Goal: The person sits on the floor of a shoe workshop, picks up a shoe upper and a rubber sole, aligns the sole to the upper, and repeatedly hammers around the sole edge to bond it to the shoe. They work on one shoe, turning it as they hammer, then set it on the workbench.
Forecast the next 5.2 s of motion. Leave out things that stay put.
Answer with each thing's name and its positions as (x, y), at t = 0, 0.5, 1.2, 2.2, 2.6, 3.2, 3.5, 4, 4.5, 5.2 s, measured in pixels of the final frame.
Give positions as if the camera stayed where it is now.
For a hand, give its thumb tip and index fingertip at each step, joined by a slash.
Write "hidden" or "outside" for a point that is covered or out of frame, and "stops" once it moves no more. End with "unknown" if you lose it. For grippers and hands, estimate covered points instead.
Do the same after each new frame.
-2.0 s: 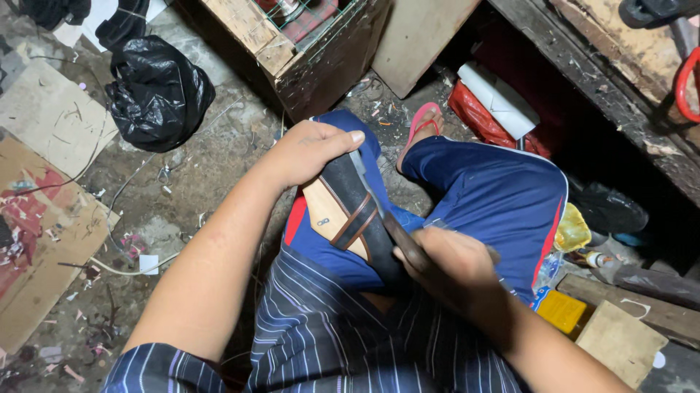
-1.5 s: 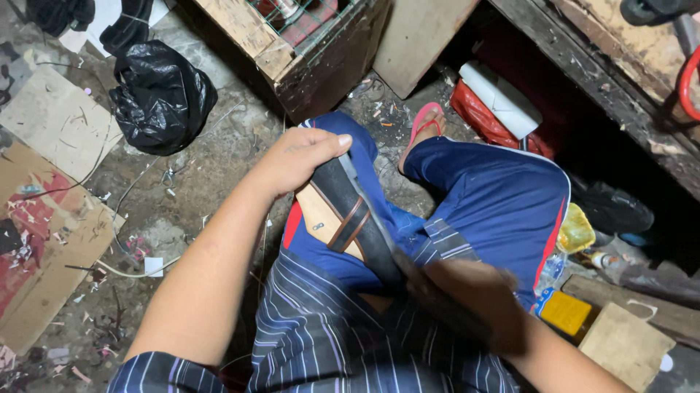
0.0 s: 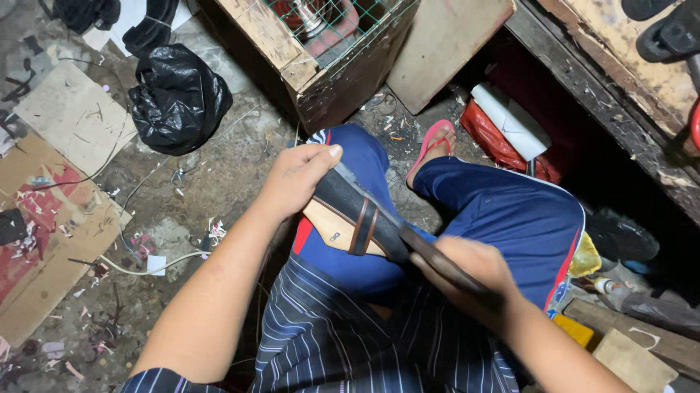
black shoe with brown strap on wooden last: (359, 222) (360, 219) (368, 228) (390, 227) (399, 230) (409, 246) (401, 243) (383, 228) (382, 222) (384, 232)
cobbler's hammer with wooden handle: (448, 267) (415, 213) (433, 230) (420, 174) (491, 264) (504, 294) (470, 267) (436, 247) (430, 200) (397, 156)
left hand: (336, 152)/(341, 166) (344, 155)/(348, 164) (359, 162)/(359, 176) (370, 162)/(374, 170) (414, 243)/(423, 180) (419, 259)/(442, 202) (398, 240)/(424, 191) (378, 204)/(400, 168) (374, 198)/(393, 158) (376, 202)/(386, 165)
right hand: (419, 264)/(432, 265) (393, 216)/(401, 218) (415, 250)/(414, 237) (395, 180)/(404, 184) (446, 250)/(465, 257) (458, 284)/(489, 289) (432, 259)/(452, 265) (410, 237)/(429, 243) (404, 192)/(422, 183) (371, 165)/(388, 141)

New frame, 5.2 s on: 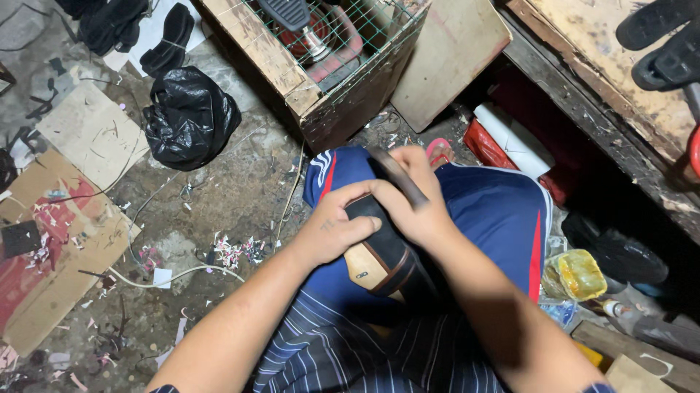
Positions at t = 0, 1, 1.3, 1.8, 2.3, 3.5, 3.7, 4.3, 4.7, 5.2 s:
black shoe with brown strap on wooden last: (385, 253) (352, 177) (349, 174) (362, 181) (388, 208) (382, 211) (398, 236) (399, 237) (370, 212) (349, 193)
cobbler's hammer with wooden handle: (398, 178) (442, 180) (441, 183) (484, 260) (491, 294) (530, 276) (530, 293) (511, 267) (477, 300) (459, 304)
left hand: (377, 224)/(388, 186) (359, 204)/(368, 123) (354, 199)/(362, 119) (373, 211)/(386, 136) (403, 225)/(434, 162) (407, 255)/(402, 171) (423, 259)/(423, 191) (391, 270)/(339, 200) (347, 216)/(376, 198) (337, 206)/(357, 187)
right hand: (373, 186)/(390, 163) (391, 189)/(397, 151) (389, 194)/(394, 158) (423, 245)/(438, 229) (444, 272)/(464, 253) (450, 263)/(465, 261) (456, 274)/(472, 279) (448, 262)/(458, 217) (424, 297)/(437, 276) (417, 281)/(425, 276)

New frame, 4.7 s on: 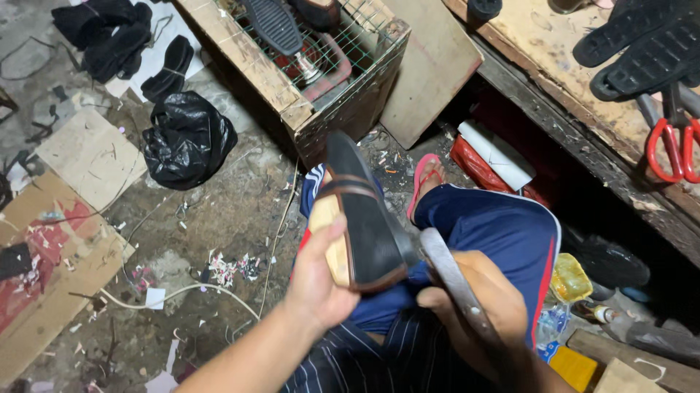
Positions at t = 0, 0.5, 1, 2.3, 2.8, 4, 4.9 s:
black shoe with brown strap on wooden last: (361, 218) (341, 202) (333, 195) (349, 226) (345, 223) (347, 180) (353, 176)
cobbler's hammer with wooden handle: (462, 295) (447, 303) (426, 255) (477, 312) (471, 307) (402, 288) (446, 243)
left hand: (339, 222)/(366, 206) (330, 215)/(348, 198) (333, 218)/(339, 193) (336, 229)/(361, 216) (330, 229)/(363, 213) (334, 207)/(340, 180) (355, 246)/(366, 198)
right hand: (413, 294)/(424, 274) (407, 283)/(414, 278) (387, 253)/(396, 254) (426, 300)/(445, 306) (416, 299)/(447, 297) (381, 277)/(391, 275) (404, 264)/(409, 215)

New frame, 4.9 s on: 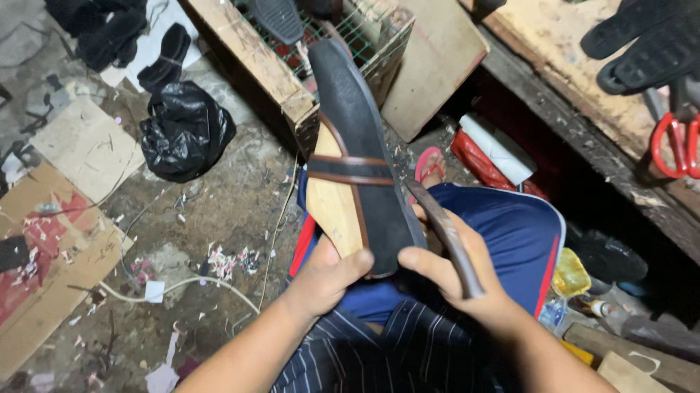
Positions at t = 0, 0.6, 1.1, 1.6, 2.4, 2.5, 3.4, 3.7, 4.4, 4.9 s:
black shoe with brown strap on wooden last: (355, 169) (389, 215) (379, 208) (355, 248) (361, 251) (364, 251) (356, 171) (355, 176) (411, 205) (417, 185)
cobbler's hammer with wooden handle: (448, 238) (500, 287) (450, 248) (497, 257) (404, 194) (409, 177) (441, 120) (432, 132) (509, 186) (497, 186)
left hand: (357, 241)/(368, 192) (359, 151)/(358, 146) (359, 149)/(352, 142) (365, 159)/(356, 161) (348, 152)/(367, 161) (364, 164)/(370, 157) (364, 114)/(366, 85) (367, 120)/(367, 89) (458, 195)/(446, 164) (369, 190)/(384, 158)
right hand: (406, 258)/(412, 209) (461, 275)/(480, 278) (420, 240)/(442, 244) (462, 265)/(453, 267) (372, 193)/(379, 187) (379, 175)/(386, 163) (414, 153)/(427, 126) (399, 143)/(413, 115) (473, 175)/(481, 175) (467, 189)/(469, 182)

